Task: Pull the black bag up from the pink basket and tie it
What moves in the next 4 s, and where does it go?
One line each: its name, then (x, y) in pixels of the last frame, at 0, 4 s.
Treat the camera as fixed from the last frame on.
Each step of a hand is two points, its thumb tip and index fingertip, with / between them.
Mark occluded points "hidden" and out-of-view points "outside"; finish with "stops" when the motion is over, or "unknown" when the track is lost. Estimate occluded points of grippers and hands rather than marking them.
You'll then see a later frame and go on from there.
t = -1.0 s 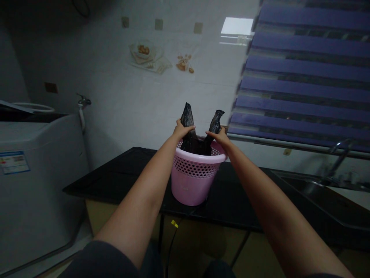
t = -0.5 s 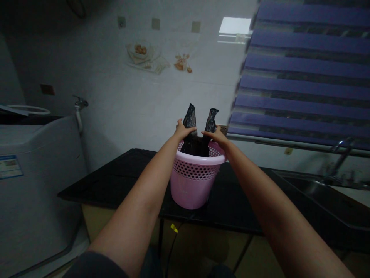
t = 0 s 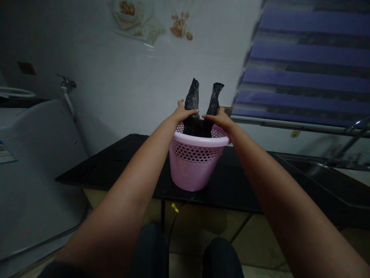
black plastic trash bag: (200, 122) (200, 113)
left hand: (197, 111)/(182, 98) (194, 113)/(196, 109)
right hand: (203, 116)/(211, 105) (208, 116)/(208, 113)

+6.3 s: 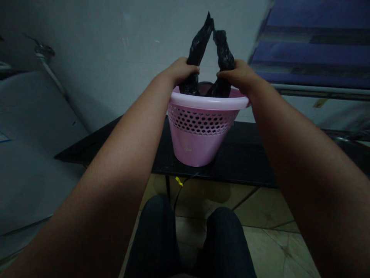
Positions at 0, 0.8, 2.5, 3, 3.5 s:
left hand: (200, 73)/(202, 70) (198, 76)/(197, 75) (198, 81)/(198, 79) stops
right hand: (217, 76)/(218, 72) (216, 77)/(217, 74) (216, 82)/(215, 80) (217, 84)/(215, 77) (217, 80)/(215, 79)

